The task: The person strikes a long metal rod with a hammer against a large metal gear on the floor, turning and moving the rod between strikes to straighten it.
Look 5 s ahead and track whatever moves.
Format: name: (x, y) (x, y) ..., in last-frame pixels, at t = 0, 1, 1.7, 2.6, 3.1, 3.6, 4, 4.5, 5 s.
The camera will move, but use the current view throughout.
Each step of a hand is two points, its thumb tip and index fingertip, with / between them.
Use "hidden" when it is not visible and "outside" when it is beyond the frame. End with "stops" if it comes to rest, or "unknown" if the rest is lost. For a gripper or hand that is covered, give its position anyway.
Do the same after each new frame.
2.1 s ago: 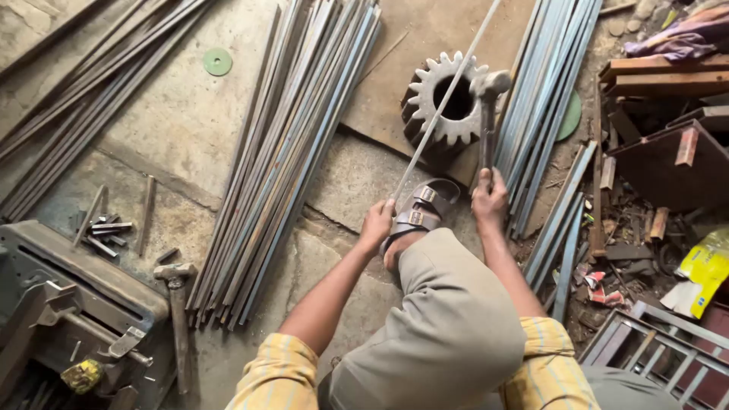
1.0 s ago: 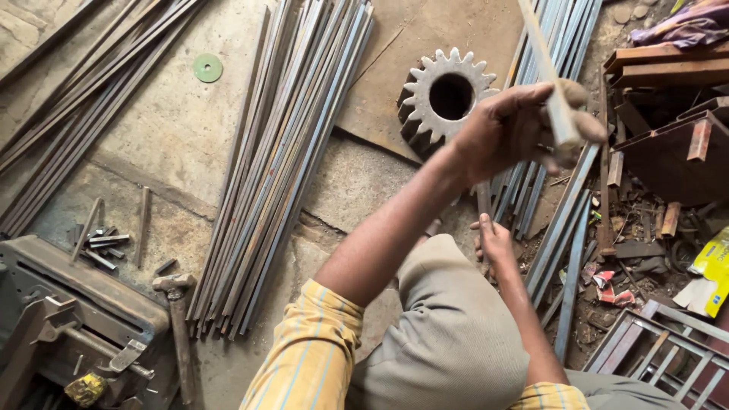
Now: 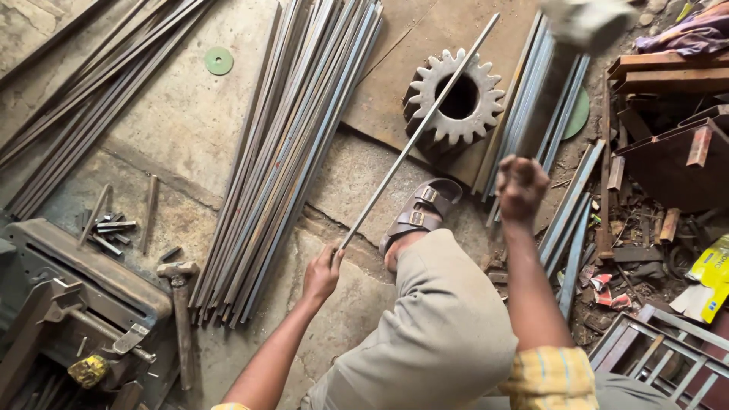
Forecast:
steel hammer with metal handle: (558, 80) (478, 119) (476, 130) (482, 114) (495, 90) (491, 155) (488, 122) (491, 121) (492, 160)
long square metal rod: (418, 134) (552, 66) (563, 69) (451, 88) (457, 73) (459, 89) (560, 46) (585, 37) (480, 42)
left hand: (341, 251)/(339, 249) (551, 122)/(588, 127) (565, 100)/(611, 137) (408, 174)/(406, 177) (421, 144)/(417, 149) (432, 174)/(433, 183) (570, 87)/(595, 123) (591, 78)/(614, 120) (465, 110)/(463, 117)
right hand: (525, 164)/(503, 171) (479, 209)/(478, 218) (481, 216)/(476, 228) (486, 157)/(484, 180) (497, 152)/(488, 166) (484, 203)/(485, 216) (484, 213)/(488, 221) (488, 207)/(486, 223) (485, 204)/(485, 222)

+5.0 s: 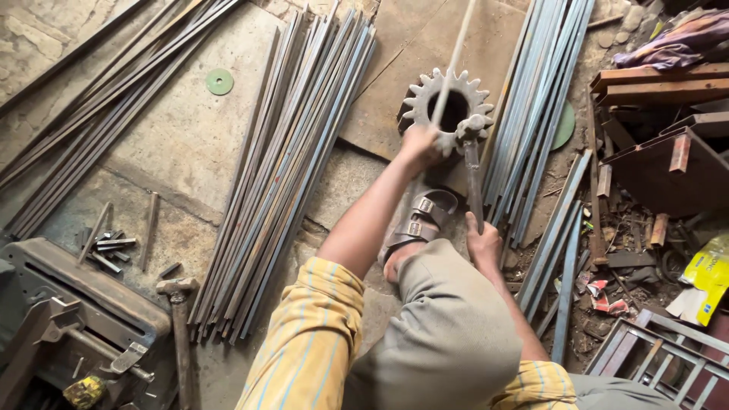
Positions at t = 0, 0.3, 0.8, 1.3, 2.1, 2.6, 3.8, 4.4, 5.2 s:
steel hammer with metal handle: (473, 171) (490, 144) (456, 131) (597, 17) (478, 153) (483, 156) (477, 129) (591, 229) (480, 137)
long square metal rod: (453, 63) (430, 97) (400, 164) (381, 187) (405, 87) hidden (570, 63) (523, 95) (466, 111)
left hand: (443, 125)/(442, 132) (377, 196)/(380, 203) (345, 269)/(347, 271) (320, 294)/(323, 295) (372, 179)/(372, 193) outside (574, 106)/(593, 126) (511, 144)/(526, 161) (417, 191)/(416, 197)
right hand: (469, 214)/(471, 231) (493, 197)/(481, 218) (463, 177)/(463, 197) (542, 105)/(517, 118) (472, 199)/(486, 206) (478, 202)/(488, 210) (474, 202)/(481, 206) (558, 274)/(527, 272) (487, 177)/(474, 197)

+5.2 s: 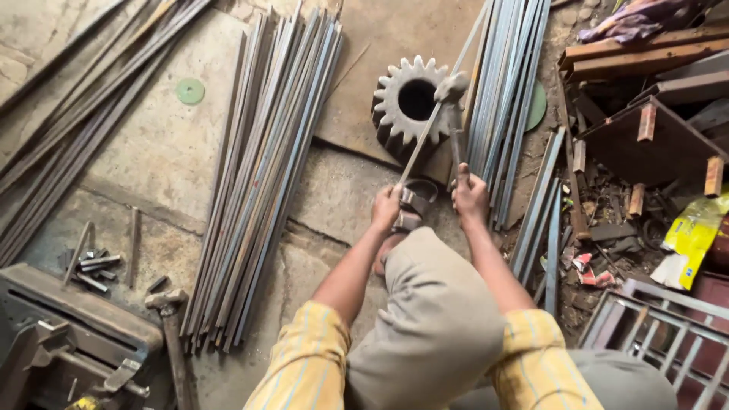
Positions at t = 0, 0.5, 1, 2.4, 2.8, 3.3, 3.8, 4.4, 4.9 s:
steel hammer with metal handle: (456, 125) (537, 192) (516, 181) (446, 253) (437, 251) (450, 274) (517, 196) (474, 225) (481, 220)
long square metal rod: (441, 100) (458, 74) (484, 25) (449, 66) hidden hidden hidden hidden hidden
left hand: (399, 184)/(400, 190) (448, 130)/(466, 147) (498, 83)/(540, 92) (392, 154)/(385, 153) (461, 163)/(457, 142) (430, 131)/(425, 119) (602, 99)/(588, 101) (379, 110)/(373, 104) (288, 169)/(282, 163)
right hand: (465, 165)/(455, 186) (521, 222)/(505, 222) (517, 215)/(512, 236) (450, 269)/(428, 284) (444, 266)/(424, 281) (464, 256)/(442, 274) (518, 194)/(504, 211) (474, 221)/(462, 232) (482, 212)/(468, 223)

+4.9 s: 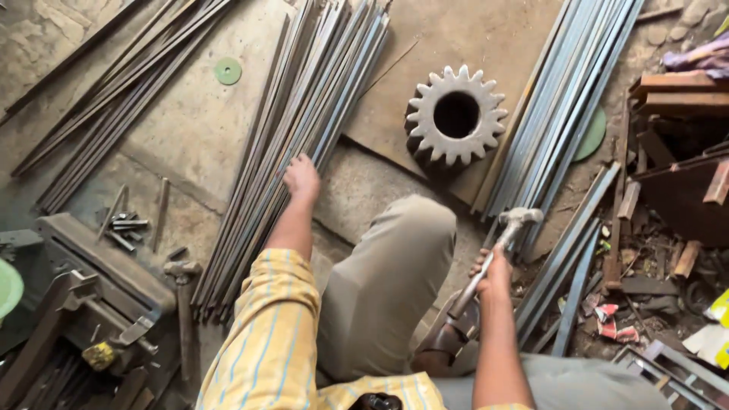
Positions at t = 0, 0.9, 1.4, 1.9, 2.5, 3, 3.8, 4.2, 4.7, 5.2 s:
steel hammer with metal handle: (498, 251) (501, 242) (510, 235) (481, 166) (486, 131) (483, 132) (561, 115) (510, 70) (491, 136) (477, 129)
long square bluish metal rod: hidden (369, 107) (449, 98) (472, 88) (570, 59) (553, 66) (465, 85) (443, 101) (439, 99) (513, 79)
left hand: (307, 163)/(302, 156) (329, 186)/(327, 180) (383, 180)/(384, 192) (454, 132)/(475, 131) (566, 96)/(610, 103) (560, 89)/(581, 129) (416, 153)/(412, 165) (395, 173)/(393, 185) (382, 196)/(380, 207) (511, 104)/(539, 125)
right hand: (501, 242)/(483, 251) (495, 237)/(483, 244) (496, 257)/(492, 261) (482, 181)/(481, 194) (491, 207)/(497, 190) (498, 199)/(499, 202) (538, 170)/(522, 165) (508, 127)/(500, 137) (496, 171)/(491, 180) (495, 193)/(494, 209)

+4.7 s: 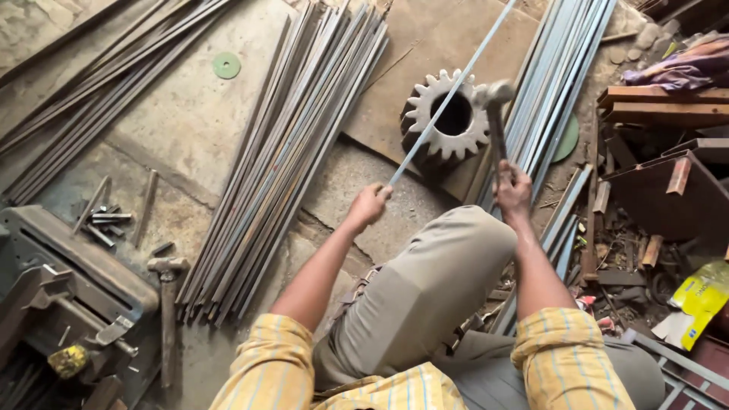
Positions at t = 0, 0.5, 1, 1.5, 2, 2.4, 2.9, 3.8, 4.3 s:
steel hammer with metal handle: (497, 131) (482, 125) (496, 179) (519, 117) (487, 89) (470, 122) (476, 150) (484, 121) (476, 158)
long square bluish metal rod: (451, 93) (542, 61) (500, 86) (447, 86) (421, 116) (404, 146) (452, 90) (443, 88) (463, 86)
left hand: (393, 186)/(389, 198) (539, 84)/(563, 104) (485, 68)/(507, 89) (372, 177)/(373, 187) (348, 208)/(347, 218) (329, 236)/(328, 247) (392, 178)/(391, 171) (373, 189)/(378, 194) (420, 165)/(420, 177)
right hand: (502, 163)/(496, 174) (500, 185)/(498, 201) (498, 186)/(495, 202) (524, 154)/(511, 167) (495, 123)/(489, 146) (478, 151)/(481, 161) (485, 173)/(490, 188) (482, 166)/(486, 187) (486, 183)/(482, 190)

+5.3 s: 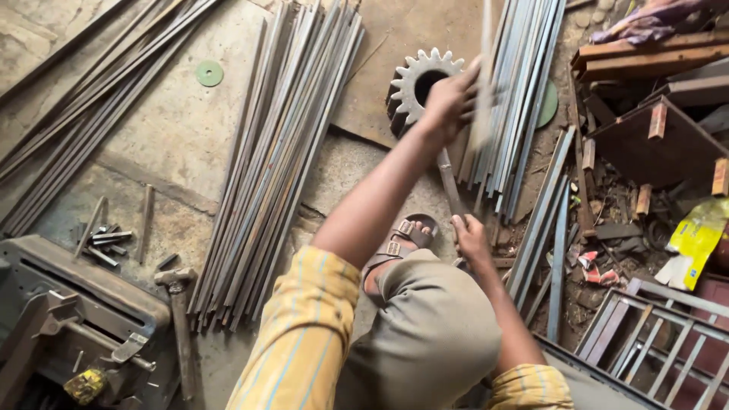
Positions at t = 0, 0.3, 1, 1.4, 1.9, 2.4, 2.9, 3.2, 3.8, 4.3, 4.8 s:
steel hammer with metal handle: (449, 182) (457, 173) (439, 106) (477, 65) (450, 138) (443, 119) (442, 136) (442, 128) (463, 180) (632, 330) (611, 254)
long square bluish metal rod: (486, 74) (435, 71) (398, 114) (378, 131) (394, 111) (494, 57) (503, 50) (506, 41) (428, 82) (495, 40) (479, 10)
left hand: (471, 69)/(486, 86) (391, 156)/(392, 159) (341, 220)/(345, 223) (310, 260)/(315, 263) (350, 213)/(353, 221) (494, 108)/(524, 102) (505, 80)/(529, 106) (509, 75)/(532, 104) (399, 187)/(403, 193) (499, 75)/(516, 94) (497, 51)/(520, 69)
right hand: (455, 219)/(452, 225) (464, 210)/(453, 225) (454, 147)/(451, 157) (473, 123)/(462, 124) (458, 183)/(451, 194) (461, 198)/(457, 210) (453, 205)/(461, 201) (456, 199)/(453, 207) (473, 229)/(457, 246) (598, 344)/(576, 288) (574, 263)/(551, 248)

